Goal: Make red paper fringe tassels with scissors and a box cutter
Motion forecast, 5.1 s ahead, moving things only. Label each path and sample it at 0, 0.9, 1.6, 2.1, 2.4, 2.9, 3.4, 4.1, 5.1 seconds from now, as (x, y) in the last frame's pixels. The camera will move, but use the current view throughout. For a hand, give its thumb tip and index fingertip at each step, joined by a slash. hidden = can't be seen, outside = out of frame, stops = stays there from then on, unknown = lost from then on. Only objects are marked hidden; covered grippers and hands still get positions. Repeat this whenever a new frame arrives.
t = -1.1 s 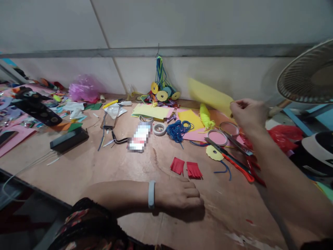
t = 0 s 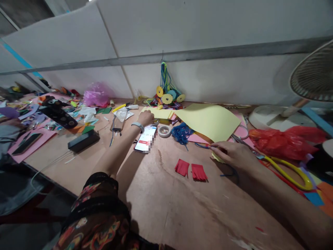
thin white tape roll: hidden (197, 136) (206, 143) (209, 151) (207, 150) (207, 157) (207, 158) (209, 161) (207, 160)
left hand: (153, 121)/(153, 120) (187, 132)/(186, 133) (199, 144)/(207, 144) (206, 152)/(204, 155) (200, 147)/(198, 155) (202, 154)/(199, 161) (204, 158)/(202, 162) (204, 156)/(199, 161) (204, 154)/(196, 160)
right hand: (213, 147)/(209, 147) (213, 145)/(202, 138) (209, 146)/(202, 146) (211, 149)/(209, 150) (213, 153)/(207, 155) (214, 159)/(210, 162) (211, 159)/(212, 163) (219, 166)/(205, 163) (214, 162)/(205, 164)

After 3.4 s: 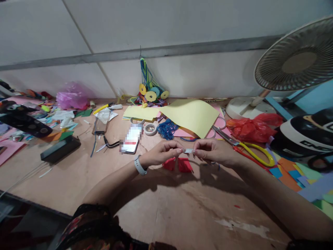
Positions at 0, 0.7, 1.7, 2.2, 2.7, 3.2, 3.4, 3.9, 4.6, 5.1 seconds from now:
thin white tape roll: (188, 152) (190, 155) (188, 153) (188, 152) (180, 144) (178, 142) (178, 141) (170, 137) (148, 124) (152, 126)
red fringed paper piece: (169, 164) (169, 164) (169, 164) (169, 164) (169, 164) (169, 164) (169, 164) (169, 164) (167, 161) (176, 173)
red fringed paper piece: (185, 165) (185, 165) (185, 165) (185, 165) (185, 165) (185, 165) (185, 165) (185, 165) (177, 162) (185, 172)
left hand: (185, 152)/(185, 156) (186, 151)/(182, 156) (185, 149)/(180, 155) (185, 150)/(184, 155) (184, 151)/(183, 152) (184, 151)/(183, 152) (183, 149)/(185, 147) (179, 148)/(177, 145) (160, 129)/(157, 131) (165, 133)/(163, 133)
right hand: (192, 153)/(194, 156) (199, 158)/(188, 157) (195, 155)/(189, 157) (195, 153)/(186, 152) (193, 150)/(189, 152) (193, 152)/(192, 157) (194, 152)/(194, 157) (192, 153)/(191, 158) (168, 186)/(160, 162) (188, 204)/(173, 176)

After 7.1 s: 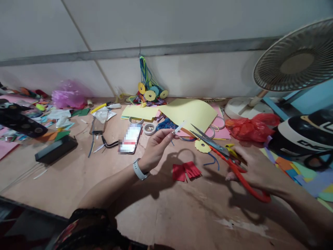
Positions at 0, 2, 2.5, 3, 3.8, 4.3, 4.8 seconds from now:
thin white tape roll: (169, 135) (178, 144) (179, 144) (179, 145) (171, 143) stops
scissors with red and yellow handles: (228, 156) (218, 160) (218, 160) (218, 159) (218, 157) (214, 170) (217, 166)
short white tape strip: hidden hidden hidden hidden (192, 139) (183, 159) (189, 159)
left hand: (174, 134)/(175, 133) (187, 150)/(188, 150) (186, 150)/(188, 150) (187, 150)/(188, 150) (175, 148)/(175, 151) (181, 146)/(182, 153) (188, 157)/(189, 158)
right hand: (220, 173)/(229, 160) (214, 174)/(225, 167) (212, 175)/(223, 166) unknown

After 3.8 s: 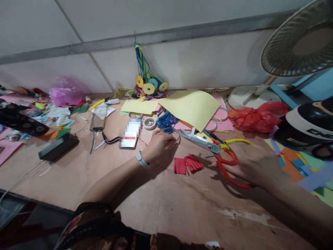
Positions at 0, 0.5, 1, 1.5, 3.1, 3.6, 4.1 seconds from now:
scissors with red and yellow handles: (220, 149) (217, 163) (219, 158) (242, 136) (239, 141) stops
short white tape strip: (193, 132) (184, 152) (190, 153) (182, 132) (184, 152) (181, 151) (176, 159)
left hand: (176, 141)/(176, 145) (182, 139)/(182, 147) (189, 151)/(189, 152) (162, 122)/(177, 130) (175, 162)/(181, 149) (184, 194)/(185, 171) (180, 199)/(181, 173)
right hand: (215, 161)/(232, 154) (219, 170)/(225, 159) (219, 165)/(229, 157) (246, 141)/(256, 138) (187, 155)/(188, 160) (183, 153)/(187, 158) (177, 160)/(182, 166)

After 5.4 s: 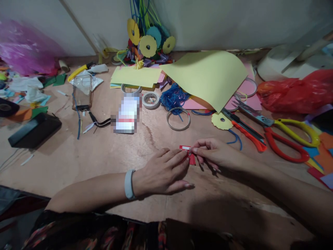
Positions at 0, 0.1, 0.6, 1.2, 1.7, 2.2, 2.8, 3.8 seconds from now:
thin white tape roll: (178, 119) (178, 119) (178, 119) (178, 119) (178, 119) (178, 119) (182, 122) (192, 125)
left hand: (192, 191)/(190, 159) (192, 190)/(190, 156) (192, 189)/(188, 154) (194, 190)/(186, 157) (195, 187)/(189, 154) (195, 179)/(196, 146) (181, 129)/(180, 129) (193, 139)/(193, 140)
right hand: (187, 150)/(191, 155) (187, 150)/(191, 155) (187, 150)/(193, 157) (195, 147)/(202, 153) (205, 142)/(205, 147) (250, 125)/(237, 128) (210, 128)/(205, 129) (208, 133)/(207, 135)

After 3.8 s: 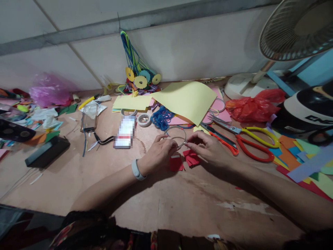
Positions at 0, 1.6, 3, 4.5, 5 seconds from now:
thin white tape roll: (175, 137) (169, 132) (164, 130) (171, 137) (172, 139)
scissors with red and yellow handles: (240, 132) hidden (234, 143) (217, 150) (216, 152)
left hand: (177, 148)/(177, 149) (172, 136)/(174, 134) (170, 125)/(168, 124) (180, 142)/(174, 139) (182, 144)/(176, 142)

